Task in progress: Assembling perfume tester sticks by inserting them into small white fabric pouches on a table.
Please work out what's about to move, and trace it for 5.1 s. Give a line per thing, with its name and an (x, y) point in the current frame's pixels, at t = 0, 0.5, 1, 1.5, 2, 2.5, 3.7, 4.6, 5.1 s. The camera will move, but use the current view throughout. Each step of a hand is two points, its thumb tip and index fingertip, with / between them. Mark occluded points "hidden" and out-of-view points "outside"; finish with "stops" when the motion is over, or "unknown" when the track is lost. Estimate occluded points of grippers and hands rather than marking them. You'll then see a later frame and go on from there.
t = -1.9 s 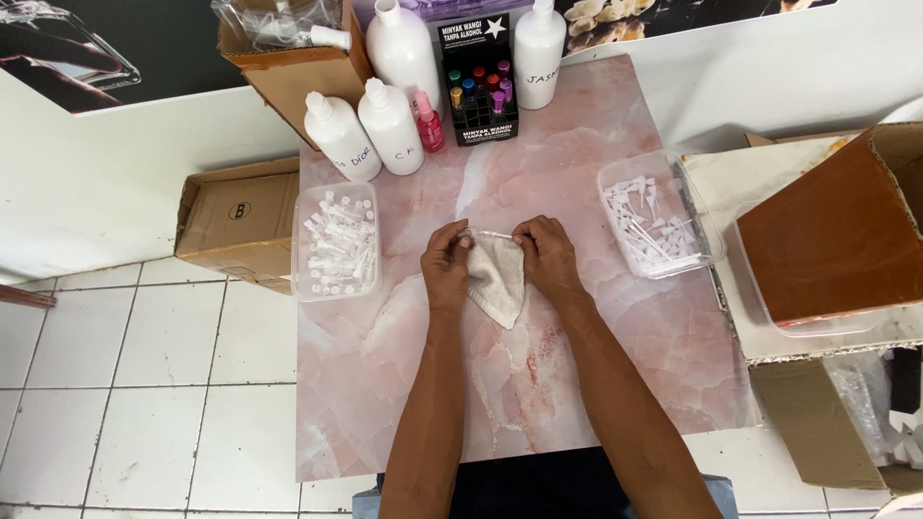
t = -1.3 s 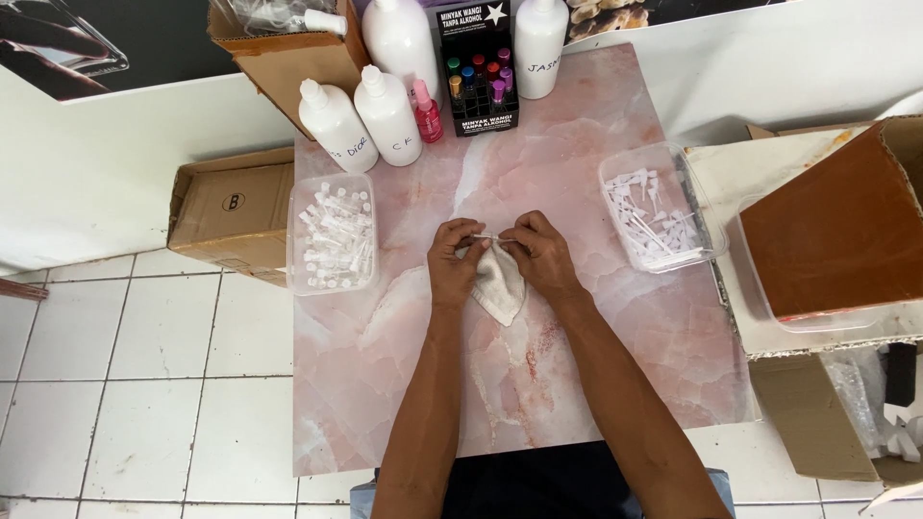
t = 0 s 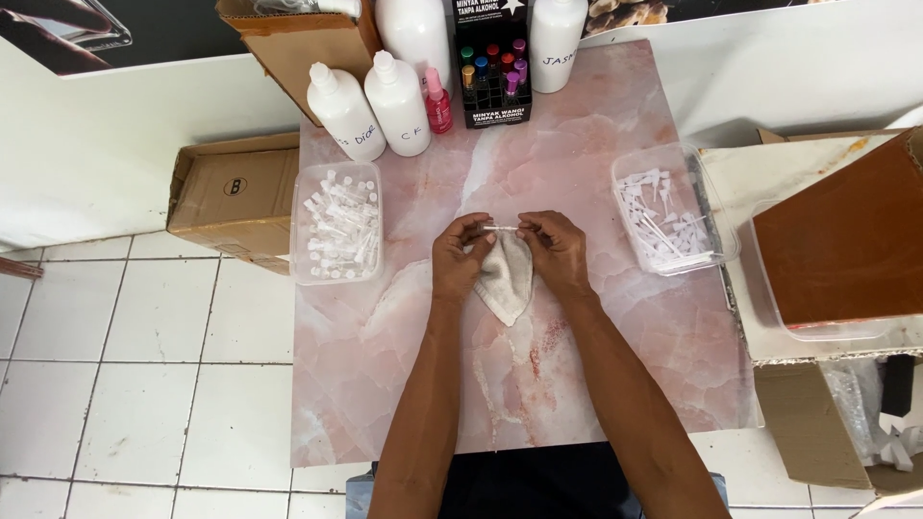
right hand: (518, 228)/(519, 216) (517, 230)/(514, 231) (520, 223)/(514, 242) (516, 231)/(514, 229) (512, 234)/(506, 235) (520, 231)/(513, 231) stops

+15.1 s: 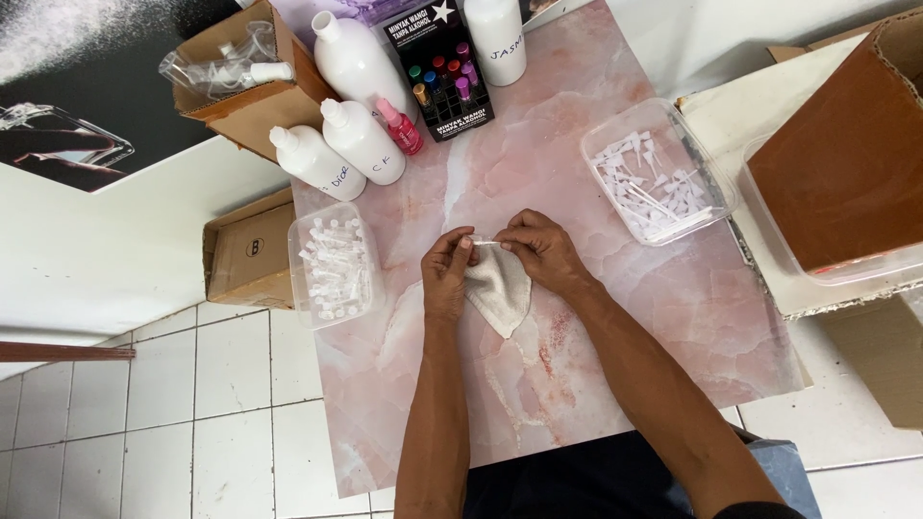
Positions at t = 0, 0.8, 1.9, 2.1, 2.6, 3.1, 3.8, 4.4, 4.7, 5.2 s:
white plastic tester stick: (487, 242) (487, 240) (488, 244) (490, 244) (486, 240) (490, 244) (491, 237) (492, 235) (503, 222) (508, 230)
left hand: (469, 238)/(470, 228) (453, 234)/(475, 237) (472, 237)/(478, 230) (471, 234)/(481, 232) (465, 241)/(466, 225) (472, 233)/(480, 233) (464, 233)/(469, 232) (484, 246)/(471, 233) (476, 242)/(462, 237) (461, 240)/(451, 223)
right hand: (501, 239)/(493, 240) (503, 238)/(495, 238) (501, 244)/(492, 242) (502, 241)/(492, 241) (502, 241)/(496, 242) (503, 243)/(496, 244) (510, 227)/(502, 229) (507, 229)/(500, 229) (520, 222)/(514, 218) (478, 287)/(478, 274)

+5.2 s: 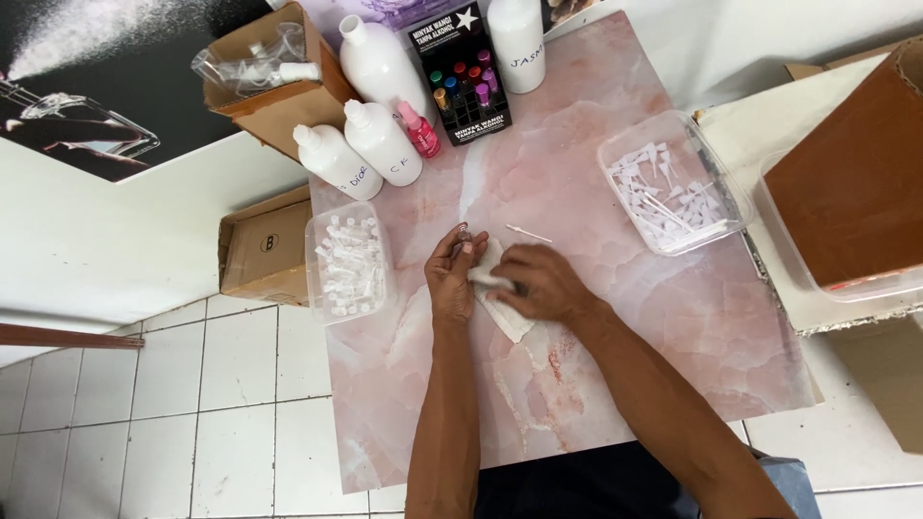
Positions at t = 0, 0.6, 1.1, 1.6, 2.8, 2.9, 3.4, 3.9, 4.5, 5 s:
small white cloth: (499, 293) (504, 271) (497, 263) (489, 258) (481, 259) (483, 259) (487, 271) (491, 264) (481, 269) (491, 273)
left hand: (474, 243)/(465, 225) (473, 245)/(460, 230) (488, 253)/(476, 232) (497, 255)/(487, 234) (466, 248)/(483, 263) (470, 249)/(489, 267) (467, 243)/(478, 272) (480, 251)/(482, 249) (473, 251)/(469, 240) (477, 253)/(479, 243)
right hand: (489, 289)/(490, 276) (505, 248)/(500, 242) (492, 242)/(488, 240) (488, 252)/(482, 244) (486, 260)/(477, 247) (490, 259)/(481, 248) (487, 262)/(480, 250) (487, 262)/(484, 241) (487, 271)/(483, 282) (484, 267)/(483, 248)

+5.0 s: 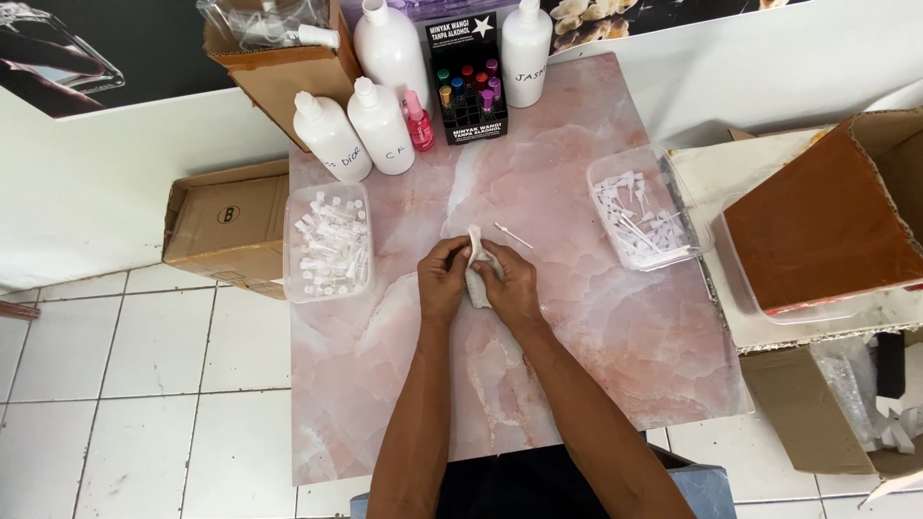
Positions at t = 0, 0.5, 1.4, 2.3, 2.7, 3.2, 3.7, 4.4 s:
left hand: (469, 246)/(472, 237) (479, 247)/(474, 240) (474, 252)/(475, 242) (465, 251)/(464, 242) (456, 254)/(473, 264) (463, 248)/(469, 246) (456, 246)/(459, 239) (465, 247)/(463, 239)
right hand: (473, 262)/(475, 243) (504, 247)/(494, 240) (487, 255)/(487, 246) (471, 263)/(469, 241) (477, 264)/(471, 246) (478, 257)/(476, 242) (473, 261)/(471, 251) (463, 272)/(470, 274)

